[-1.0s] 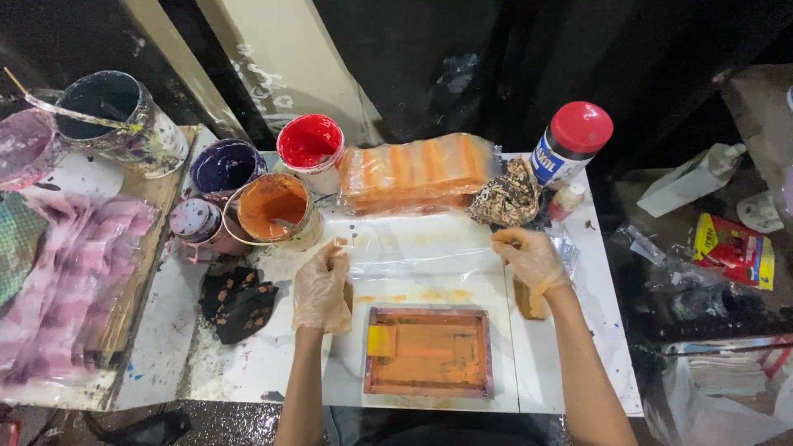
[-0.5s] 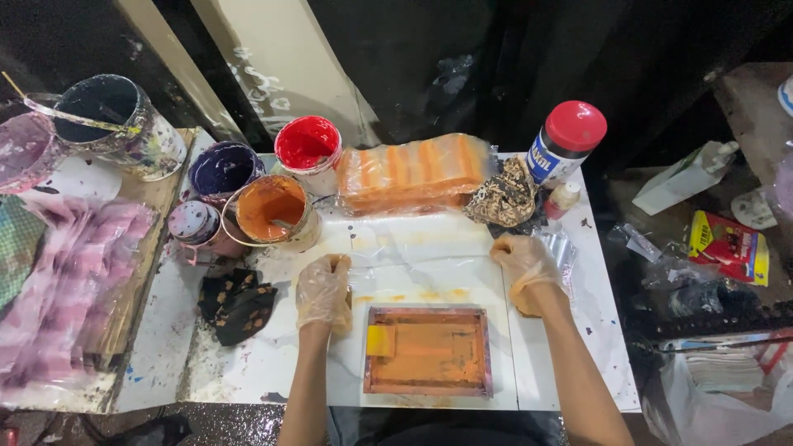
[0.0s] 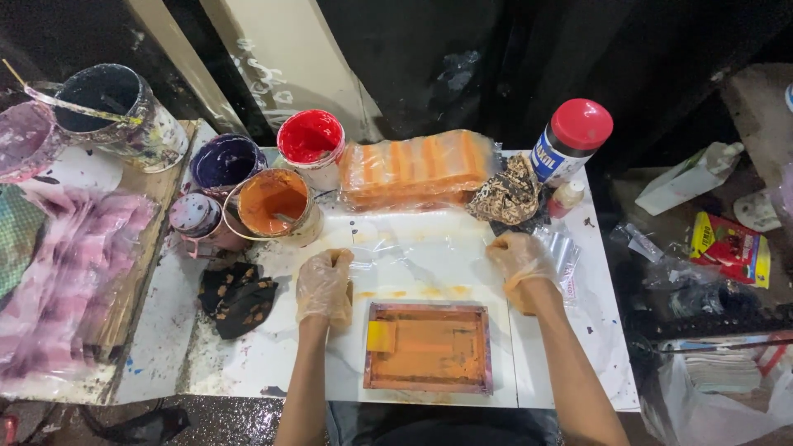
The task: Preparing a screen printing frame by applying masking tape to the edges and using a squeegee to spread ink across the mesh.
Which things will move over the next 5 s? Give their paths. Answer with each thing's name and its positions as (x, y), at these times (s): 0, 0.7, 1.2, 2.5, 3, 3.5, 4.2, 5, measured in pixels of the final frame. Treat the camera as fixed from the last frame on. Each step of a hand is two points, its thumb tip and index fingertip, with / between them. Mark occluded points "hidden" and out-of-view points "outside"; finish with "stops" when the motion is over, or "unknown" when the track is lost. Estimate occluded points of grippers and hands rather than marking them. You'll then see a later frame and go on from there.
wooden screen printing frame with orange mesh: (429, 348) (429, 348) (429, 348) (429, 348) (426, 347) (421, 299) (412, 235) (414, 205)
yellow squeegee: (382, 336) (382, 336) (382, 336) (382, 336) (382, 336) (385, 261) (411, 184) (438, 161)
left hand: (348, 253)/(350, 257) (355, 254)/(352, 254) (353, 255)/(345, 246) (365, 255)/(363, 239) (358, 210)/(373, 223) (331, 194)/(354, 205) (387, 213)/(364, 186) (392, 176)/(377, 143)
right hand: (486, 254)/(489, 252) (493, 260)/(492, 257) (494, 257)/(496, 252) (455, 261)/(459, 253) (417, 302)/(413, 300) (431, 265)/(435, 265) (450, 194)/(452, 194) (449, 171)/(451, 163)

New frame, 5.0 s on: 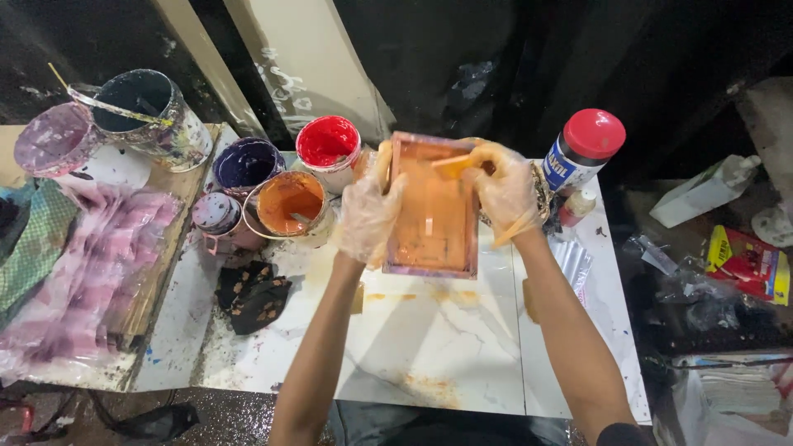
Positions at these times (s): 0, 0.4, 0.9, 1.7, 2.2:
wooden screen printing frame with orange mesh: (431, 206) (409, 248) (372, 267) stops
yellow squeegee: (455, 165) (431, 201) (387, 228) (424, 204) (421, 207)
left hand: (410, 178)/(396, 146) (385, 220)/(374, 190) (350, 245)/(342, 219) stops
right hand: (465, 175)/(468, 167) (434, 210)/(434, 207) (386, 237)/(392, 228) (425, 207)/(429, 202) (424, 209)/(429, 204)

